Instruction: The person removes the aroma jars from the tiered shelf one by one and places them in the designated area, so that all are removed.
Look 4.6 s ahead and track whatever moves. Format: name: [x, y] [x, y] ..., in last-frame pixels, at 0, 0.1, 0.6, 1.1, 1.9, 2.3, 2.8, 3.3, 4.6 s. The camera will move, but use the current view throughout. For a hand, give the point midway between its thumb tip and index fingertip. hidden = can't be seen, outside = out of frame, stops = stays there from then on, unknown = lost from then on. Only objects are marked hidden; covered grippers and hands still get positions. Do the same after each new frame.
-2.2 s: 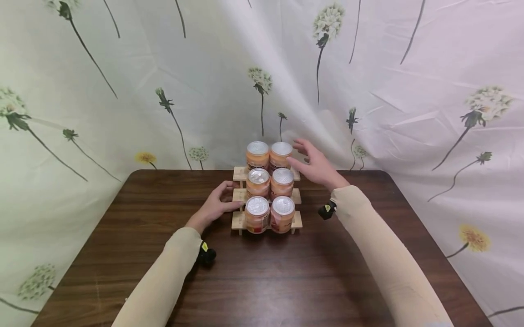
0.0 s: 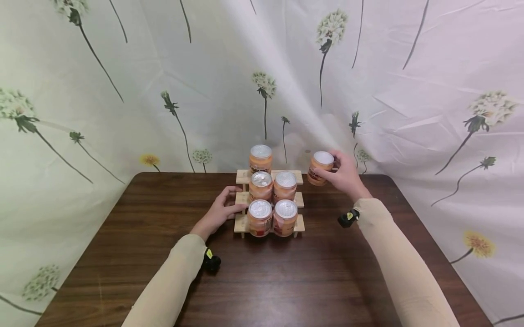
orange jar with silver lid: [320, 168] [320, 172] [315, 187] [313, 190] stops
right hand: [308, 162] [307, 166] [303, 182] [302, 186] [302, 187] [302, 170] [278, 156] [257, 154] [249, 158]

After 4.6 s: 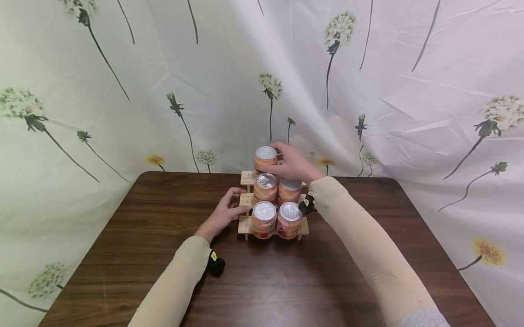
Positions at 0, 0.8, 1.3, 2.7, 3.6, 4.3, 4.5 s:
orange jar with silver lid: [266, 160] [290, 150] [319, 154] [344, 192] [343, 199] stops
right hand: [254, 159] [278, 145] [307, 148] [334, 186] [334, 192] [335, 175] [325, 173]

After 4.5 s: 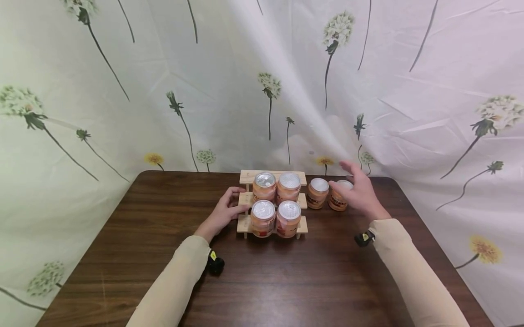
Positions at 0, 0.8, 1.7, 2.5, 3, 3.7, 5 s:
orange jar with silver lid: [288, 187] [288, 186] [290, 187] [312, 179] [326, 184] [327, 205] [322, 215]
right hand: [324, 172] [277, 182] [276, 183] [299, 172] [315, 178] [315, 199] [310, 209]

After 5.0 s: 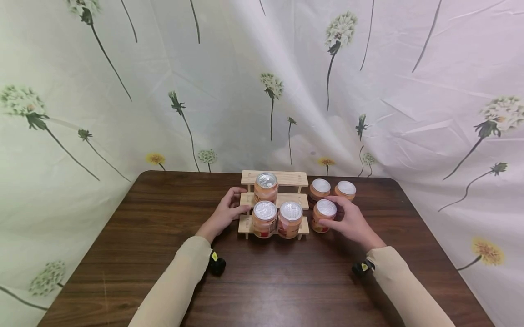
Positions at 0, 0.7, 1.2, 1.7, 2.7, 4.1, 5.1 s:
orange jar with silver lid: [266, 187] [266, 187] [266, 187] [266, 187] [266, 186] [289, 175] [346, 186]
right hand: [311, 210] [313, 206] [312, 188] [280, 185] [254, 185] [277, 170] [336, 180]

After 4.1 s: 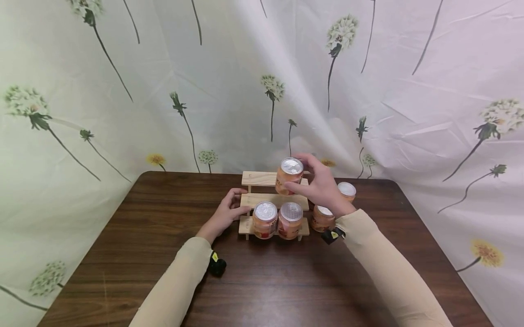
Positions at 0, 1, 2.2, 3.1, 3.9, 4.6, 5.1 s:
orange jar with silver lid: [289, 176] [346, 187] [355, 217] stops
right hand: [278, 171] [336, 181] [344, 212] [340, 213] [339, 213] [339, 213] [329, 202]

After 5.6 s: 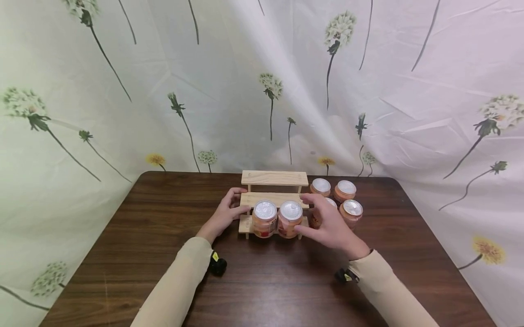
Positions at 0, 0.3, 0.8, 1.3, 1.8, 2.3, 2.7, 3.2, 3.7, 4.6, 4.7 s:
orange jar with silver lid: [290, 219] [290, 220] [292, 220] [313, 225] [328, 232] [330, 237] stops
right hand: [288, 212] [279, 214] [280, 215] [300, 221] [316, 227] [318, 233] [318, 235] [318, 234] [315, 223] [261, 218] [259, 217]

